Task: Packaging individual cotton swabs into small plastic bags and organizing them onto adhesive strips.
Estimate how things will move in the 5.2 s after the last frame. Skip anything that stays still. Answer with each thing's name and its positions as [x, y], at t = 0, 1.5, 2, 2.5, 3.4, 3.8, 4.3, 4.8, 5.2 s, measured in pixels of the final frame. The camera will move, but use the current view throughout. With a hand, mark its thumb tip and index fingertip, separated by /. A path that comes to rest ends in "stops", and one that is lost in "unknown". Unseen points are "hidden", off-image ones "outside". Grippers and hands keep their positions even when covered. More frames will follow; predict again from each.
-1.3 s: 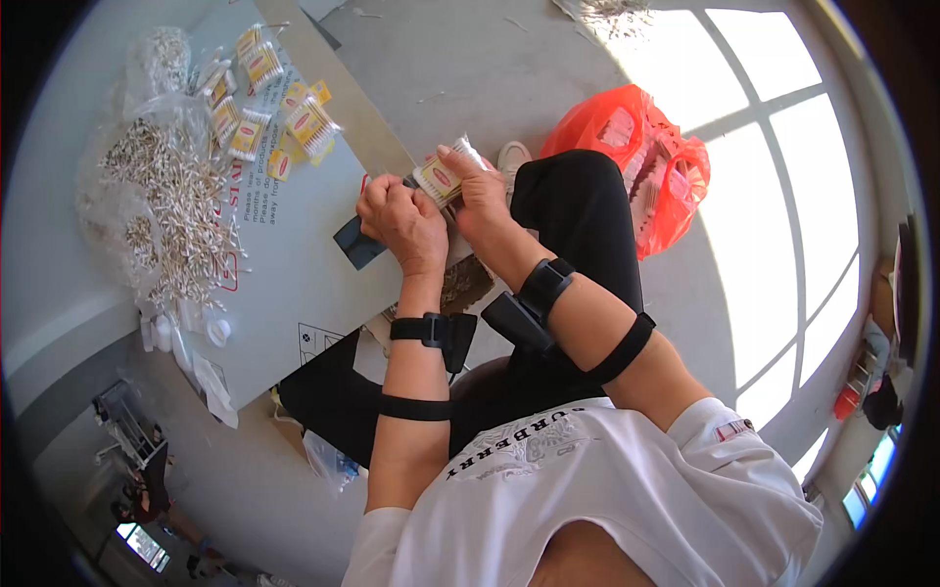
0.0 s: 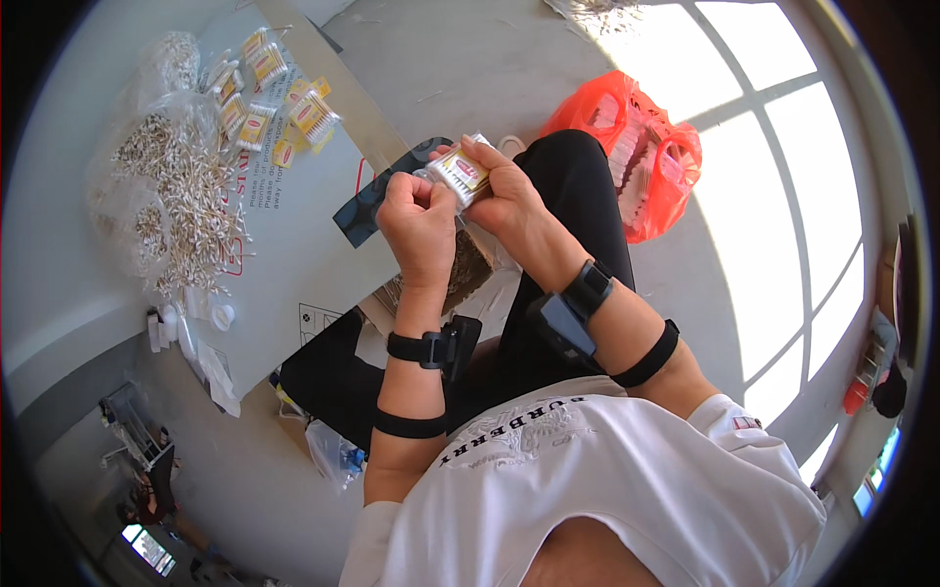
small clear bag of cotton swabs with yellow label: [460, 172] [386, 228] [397, 235] [398, 235] [397, 232] [386, 229] stops
left hand: [438, 182]/[432, 192] [380, 233]/[373, 238] [391, 238]/[384, 236] [399, 243]/[389, 240] [391, 242]/[388, 240] [383, 243]/[379, 242] [385, 237]/[374, 232] [411, 235]/[390, 215] [408, 232]/[390, 218]
right hand: [465, 138]/[457, 144] [398, 233]/[400, 225] [405, 232]/[409, 227] [408, 236]/[412, 227] [407, 232]/[412, 219] [403, 235]/[406, 221] [399, 221]/[401, 210] stops

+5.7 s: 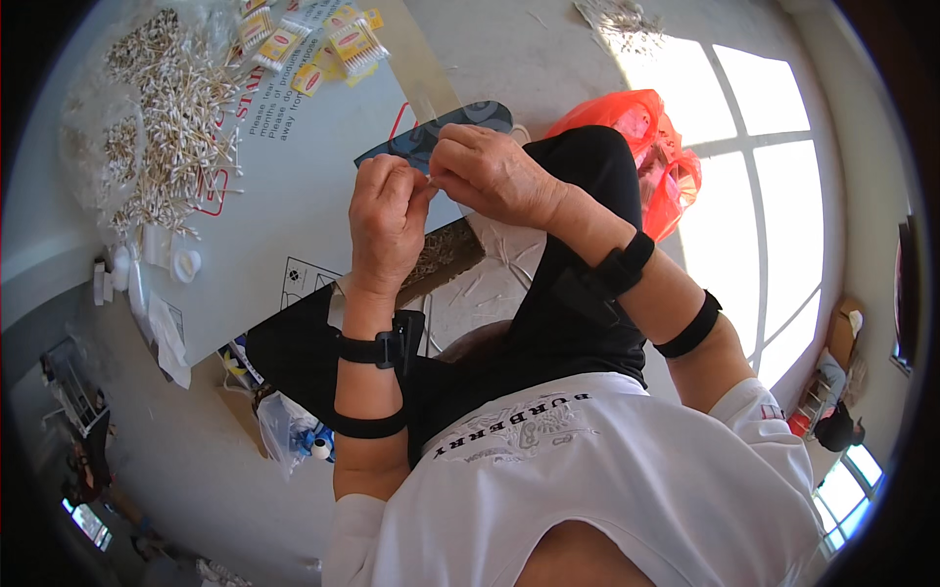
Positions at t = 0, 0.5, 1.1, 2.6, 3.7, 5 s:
small clear bag of cotton swabs with yellow label: [429, 181] [447, 176] hidden [441, 194] [432, 217] [466, 324]
left hand: [425, 186]/[418, 176] [427, 190]/[421, 188] [426, 186]/[424, 186] [440, 218]/[431, 193] [444, 221]/[431, 197] [486, 311]/[462, 295]
right hand: [440, 182]/[445, 172] [480, 173]/[476, 165] [448, 189]/[454, 179] [465, 216]/[461, 205] [469, 215]/[471, 206] [519, 332]/[527, 331]

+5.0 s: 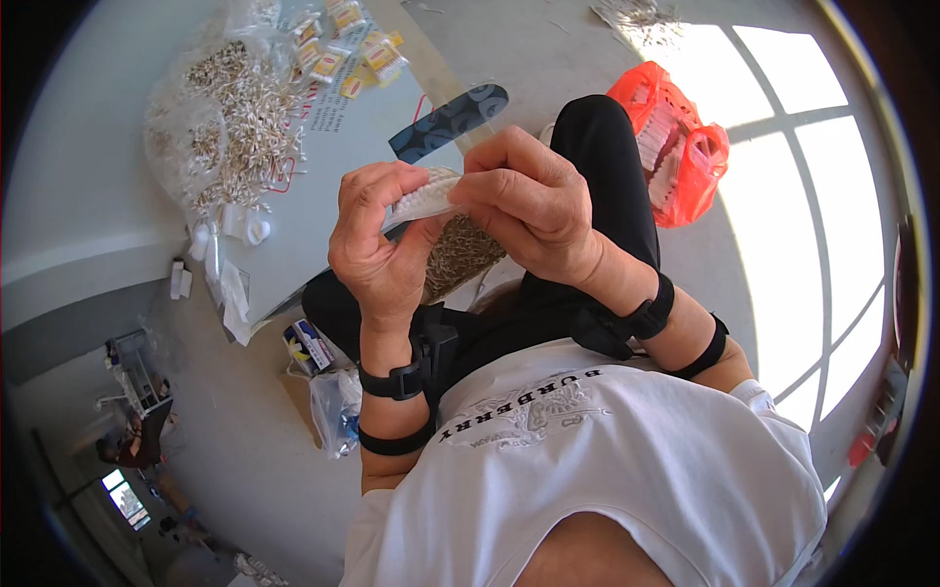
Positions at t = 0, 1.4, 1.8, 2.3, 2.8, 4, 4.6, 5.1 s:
small clear bag of cotton swabs with yellow label: [423, 198] [422, 205] [419, 206] [422, 205] [424, 198] [444, 163] stops
left hand: [454, 205]/[419, 177] [444, 208]/[416, 184] [450, 210]/[416, 185] [440, 212]/[409, 187] [445, 207]/[415, 181] [444, 164]/[441, 160] [431, 167]/[436, 159] [431, 167]/[435, 162]
right hand: [466, 204]/[461, 191] [464, 214]/[458, 205] [458, 209]/[459, 199] [470, 209]/[474, 193] [469, 188]/[469, 178] [450, 160]/[451, 155] stops

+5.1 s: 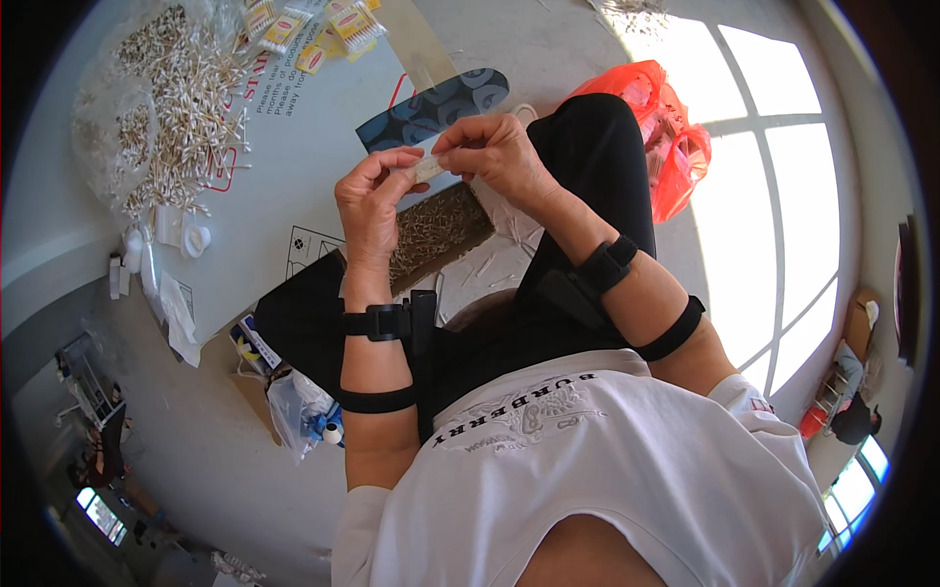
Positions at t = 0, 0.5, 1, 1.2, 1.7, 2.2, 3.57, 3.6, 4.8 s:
left hand: [410, 165]/[416, 160] [419, 176]/[418, 158] [420, 175]/[419, 158] [421, 175]/[420, 158] [423, 175]/[420, 159] [426, 178]/[419, 159] [434, 176]/[418, 159] [434, 176]/[419, 159] [426, 173]/[414, 157]

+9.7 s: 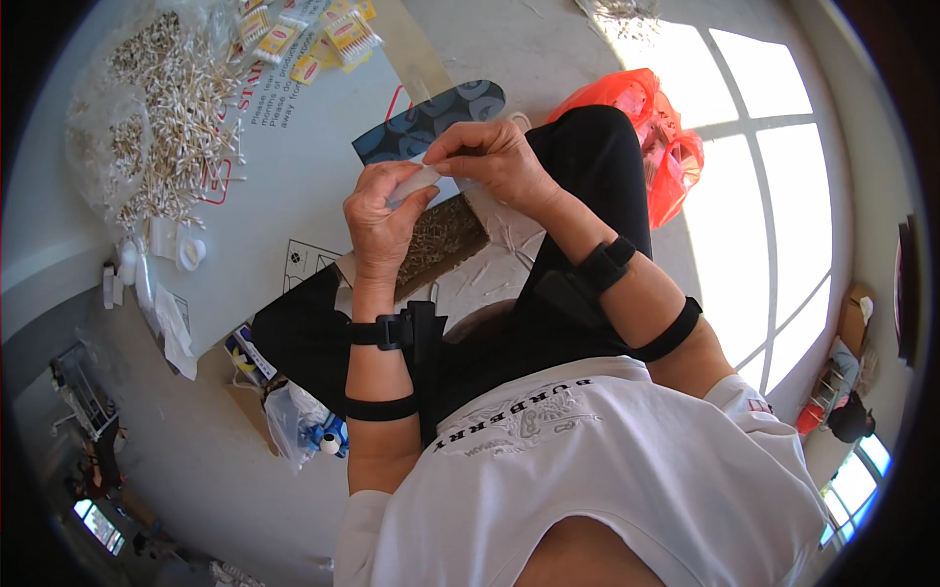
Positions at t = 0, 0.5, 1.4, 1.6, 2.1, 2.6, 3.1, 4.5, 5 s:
small clear bag of cotton swabs with yellow label: [416, 182] [418, 178] [427, 177] [426, 179] [418, 182] [412, 183] [412, 184] [447, 177] [420, 159]
left hand: [434, 192]/[419, 170] [433, 189]/[416, 169] [426, 184]/[422, 177] [414, 180]/[414, 175] [406, 186]/[409, 176] [423, 195]/[412, 169] [426, 192]/[411, 174] [442, 121]/[406, 84] [404, 160]/[396, 133]
right hand: [437, 173]/[430, 163] [437, 173]/[431, 159] [445, 174]/[447, 170] [443, 173]/[446, 165] [432, 180]/[433, 169] [430, 171]/[432, 168] [429, 173]/[431, 169] [464, 195]/[459, 192] [453, 176]/[457, 170]

